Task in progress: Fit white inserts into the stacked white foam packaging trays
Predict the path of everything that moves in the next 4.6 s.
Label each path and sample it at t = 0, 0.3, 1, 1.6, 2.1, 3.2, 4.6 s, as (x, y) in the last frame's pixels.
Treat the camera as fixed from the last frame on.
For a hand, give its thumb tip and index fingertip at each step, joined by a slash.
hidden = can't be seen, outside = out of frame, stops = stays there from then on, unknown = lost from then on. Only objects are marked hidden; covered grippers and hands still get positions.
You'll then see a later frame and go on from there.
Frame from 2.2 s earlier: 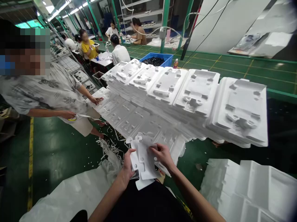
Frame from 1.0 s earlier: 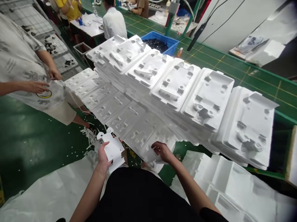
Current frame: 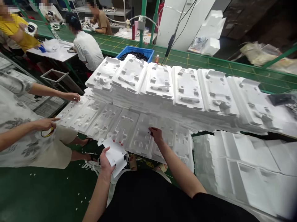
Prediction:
stack of white die-cut inserts: (115, 157) (115, 154) (114, 155) (113, 153) (122, 152) (94, 181) (116, 157)
single white die-cut insert: (145, 131) (145, 132) (144, 135) (143, 135) (139, 146) (149, 139) (145, 134)
left hand: (111, 146)/(114, 141) (110, 143)/(114, 138) (110, 143)/(114, 138) (111, 144)/(116, 138) (117, 147)/(127, 138) (89, 182)/(92, 172) (113, 154)/(120, 144)
right hand: (148, 128)/(150, 128) (148, 129)/(151, 130) (148, 132)/(150, 133) (147, 132)/(149, 134) (145, 136)/(147, 138) (154, 132)/(156, 133) (150, 131)/(150, 132)

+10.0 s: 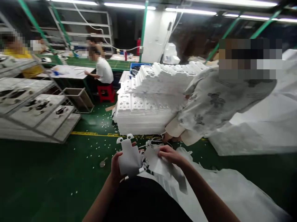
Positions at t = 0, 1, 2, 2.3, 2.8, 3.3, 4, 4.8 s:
stack of white die-cut inserts: (130, 158) (140, 96) (146, 89) (153, 89) (156, 93) (158, 92) (126, 115) (143, 103)
single white die-cut insert: (160, 163) (159, 103) (162, 96) (169, 96) (173, 96) (172, 97) (176, 106) (164, 100)
left hand: (124, 150)/(134, 142) (139, 92)/(145, 94) (143, 87)/(150, 89) (150, 87)/(157, 89) (153, 90)/(157, 91) (154, 89)/(160, 89) (128, 111)/(123, 114) (144, 99)/(140, 102)
right hand: (159, 153)/(160, 156) (160, 99)/(162, 101) (162, 93)/(163, 95) (169, 93)/(170, 95) (171, 93)/(172, 95) (170, 94)/(171, 97) (174, 102)/(177, 104) (166, 97)/(166, 98)

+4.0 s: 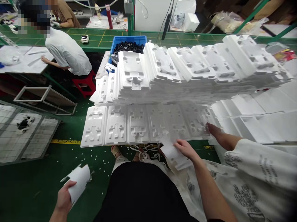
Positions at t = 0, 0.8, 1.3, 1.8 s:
stack of white die-cut inserts: (78, 183) (111, 158) (112, 156) hidden
single white die-cut insert: (175, 155) (157, 124) stops
left hand: (78, 180)/(78, 172) (109, 157)/(110, 146) (110, 155)/(112, 146) unknown
right hand: (173, 143)/(177, 147) (162, 119)/(161, 119) stops

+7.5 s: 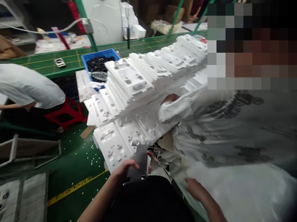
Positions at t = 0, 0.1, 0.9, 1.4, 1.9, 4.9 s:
stack of white die-cut inserts: (139, 163) (151, 166) outside outside outside (131, 156)
left hand: (141, 168)/(154, 158) (149, 171)/(163, 164) outside outside unknown
right hand: (183, 176)/(188, 181) (185, 181)/(187, 182) outside outside outside (133, 149)/(133, 146)

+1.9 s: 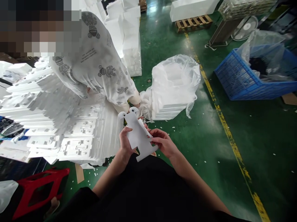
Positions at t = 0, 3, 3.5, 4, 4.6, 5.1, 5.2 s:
stack of white die-cut inserts: (139, 136) (70, 135) (73, 122) (60, 119) (46, 126) (66, 133) (69, 133)
left hand: (134, 128)/(143, 120) (61, 135)/(66, 132) (63, 121)/(67, 121) (47, 119)/(46, 120) (35, 121)/(29, 125) (58, 133)/(63, 133) (62, 135)/(66, 134)
right hand: (151, 138)/(150, 134) (70, 131)/(70, 131) (73, 120)/(74, 121) (69, 112)/(73, 115) (59, 118)/(65, 121) (64, 130)/(66, 131) (67, 130)/(69, 131)

